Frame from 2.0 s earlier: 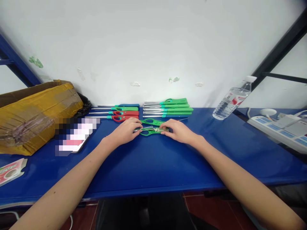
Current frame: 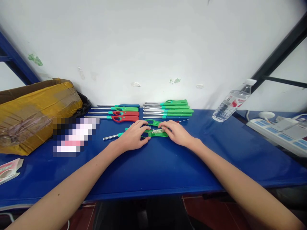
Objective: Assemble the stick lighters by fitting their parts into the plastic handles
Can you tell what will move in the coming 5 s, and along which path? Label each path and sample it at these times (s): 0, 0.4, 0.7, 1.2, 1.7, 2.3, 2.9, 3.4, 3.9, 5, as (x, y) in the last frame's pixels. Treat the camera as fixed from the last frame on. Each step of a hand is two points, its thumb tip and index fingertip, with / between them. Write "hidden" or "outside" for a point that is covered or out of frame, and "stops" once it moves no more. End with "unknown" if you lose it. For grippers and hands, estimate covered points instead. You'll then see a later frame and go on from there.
left hand: (150, 137)/(151, 132) (150, 138)/(152, 132) (150, 138)/(152, 133) (152, 140)/(153, 133) (152, 138)/(153, 133) (151, 137)/(155, 125) (151, 137)/(154, 135) (151, 137)/(154, 130) (151, 138)/(154, 128) (146, 128)/(147, 126)
right hand: (163, 128)/(158, 128) (160, 134)/(157, 130) (160, 133)/(157, 131) (160, 133)/(156, 132) (160, 134)/(156, 132) (160, 134)/(156, 132) (160, 134)/(156, 133) (160, 135)/(156, 133) (160, 135)/(155, 133) (161, 133)/(155, 133)

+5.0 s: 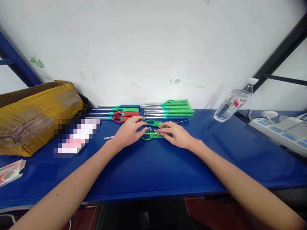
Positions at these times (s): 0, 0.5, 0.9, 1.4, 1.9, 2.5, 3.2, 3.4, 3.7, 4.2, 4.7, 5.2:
left hand: (147, 129)/(148, 127) (142, 130)/(144, 131) (144, 132)/(144, 133) (147, 133)/(147, 134) (146, 132)/(146, 133) (144, 132)/(144, 134) (149, 133)/(146, 134) (149, 134)/(147, 134) (150, 133)/(149, 135) (149, 133)/(148, 134) stops

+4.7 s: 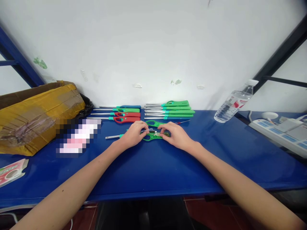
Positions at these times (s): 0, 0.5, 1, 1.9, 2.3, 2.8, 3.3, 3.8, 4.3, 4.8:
right hand: (160, 135)/(157, 130) (162, 134)/(154, 134) (162, 135)/(153, 135) (162, 136)/(153, 135) (162, 135)/(152, 135) (163, 135)/(153, 136) (163, 135)/(152, 136) (162, 135)/(154, 135) (161, 135)/(156, 131) (159, 134)/(154, 132)

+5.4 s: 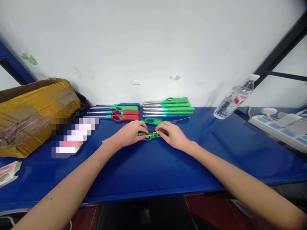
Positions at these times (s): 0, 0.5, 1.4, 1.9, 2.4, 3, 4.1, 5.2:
left hand: (147, 137)/(149, 135) (148, 136)/(150, 135) (139, 134)/(144, 136) (141, 134)/(144, 136) (142, 133)/(143, 135) (139, 133)/(144, 136) (135, 135)/(137, 137) (135, 135)/(137, 136)

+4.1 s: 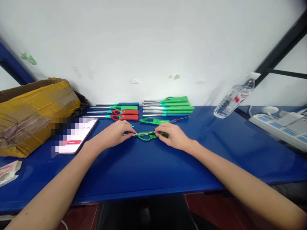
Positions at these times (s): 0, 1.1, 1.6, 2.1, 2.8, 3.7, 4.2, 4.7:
left hand: (134, 134)/(136, 136) (135, 134)/(136, 136) (135, 135)/(137, 136) (134, 135)/(137, 134) (141, 135)/(144, 133) (143, 134)/(145, 136) (144, 133)/(145, 133) (130, 125)/(130, 123)

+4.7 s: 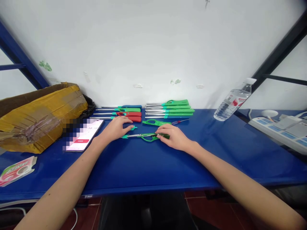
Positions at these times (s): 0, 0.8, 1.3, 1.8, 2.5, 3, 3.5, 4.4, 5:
lighter fuel mechanism with tube and metal wand: (153, 135) (153, 135) (160, 134) (159, 134) (154, 134) stops
small teal plastic trigger: (133, 128) (136, 122) (152, 132) (152, 130) (147, 134) (147, 134) (146, 134) (149, 134) (150, 135)
left hand: (133, 126)/(133, 124) (135, 122)/(139, 121) (151, 128)/(155, 120) (156, 135)/(156, 127) (149, 137)/(149, 133) (149, 138)/(150, 134) (148, 138)/(147, 134) (151, 138)/(150, 135) (152, 138)/(151, 135)

